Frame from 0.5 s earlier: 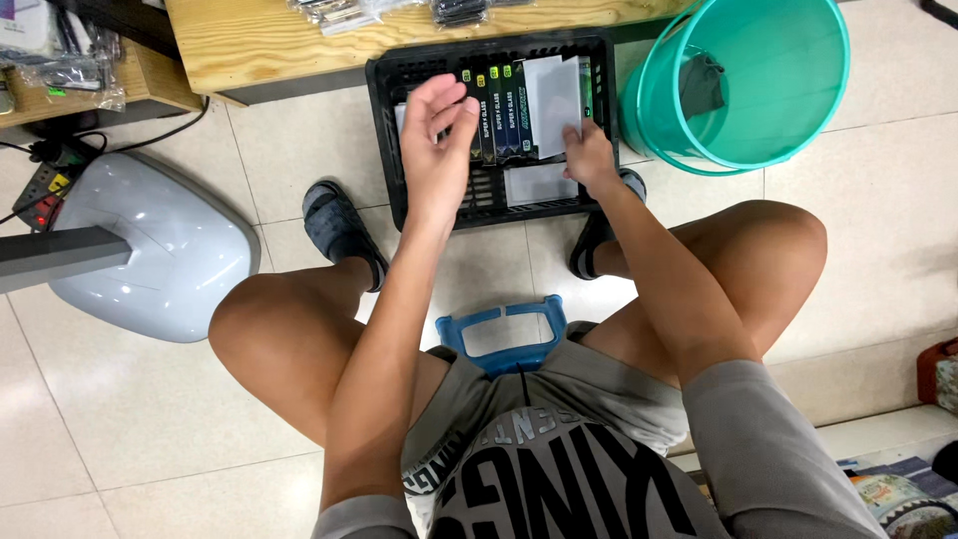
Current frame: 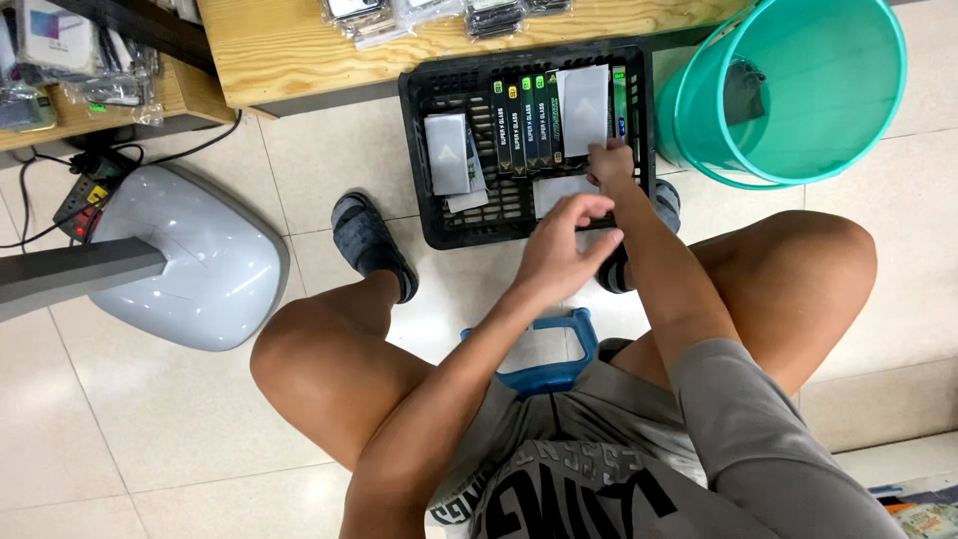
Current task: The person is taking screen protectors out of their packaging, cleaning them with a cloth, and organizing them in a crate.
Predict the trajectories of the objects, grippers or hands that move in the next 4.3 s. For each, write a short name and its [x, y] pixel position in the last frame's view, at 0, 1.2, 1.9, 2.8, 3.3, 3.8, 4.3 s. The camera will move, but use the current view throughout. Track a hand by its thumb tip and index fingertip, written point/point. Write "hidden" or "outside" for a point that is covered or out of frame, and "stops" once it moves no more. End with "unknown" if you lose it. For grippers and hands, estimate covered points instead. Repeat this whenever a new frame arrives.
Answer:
white protector sleeve: [446, 153] [407, 132] [407, 150] [381, 143] [657, 356] hidden hidden
left hand: [619, 229]/[608, 197] [592, 188]/[581, 158] [594, 196]/[584, 166] [540, 146]/[512, 107] [530, 104]/[468, 91] [584, 137]/[533, 96] [589, 183]/[558, 109]
right hand: [593, 140]/[597, 140] [437, 177]/[458, 174] [461, 177]/[465, 177] [485, 116]/[479, 102] [537, 216]/[540, 181] [574, 200]/[589, 200] [624, 96]/[620, 111]

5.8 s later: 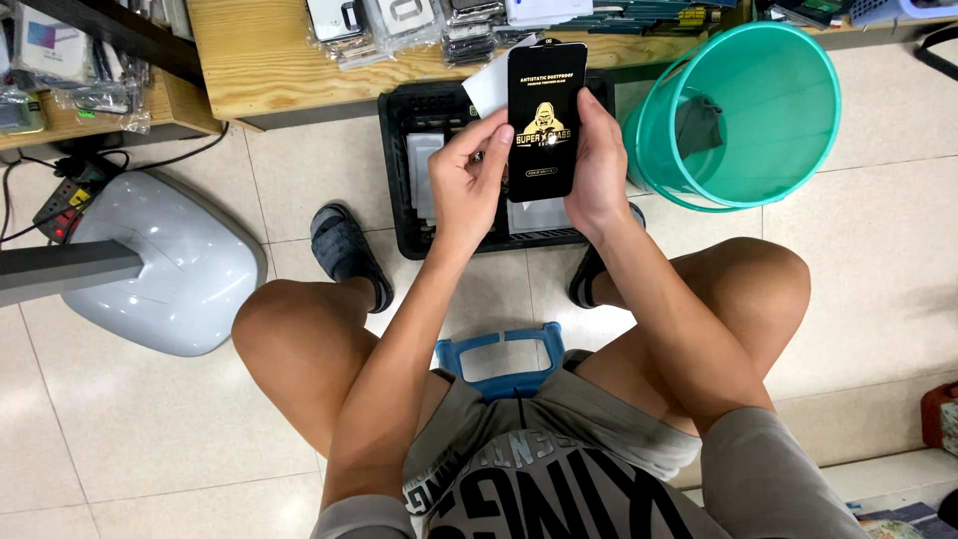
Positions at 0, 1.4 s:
white protector sleeve: [493, 93] [498, 160]

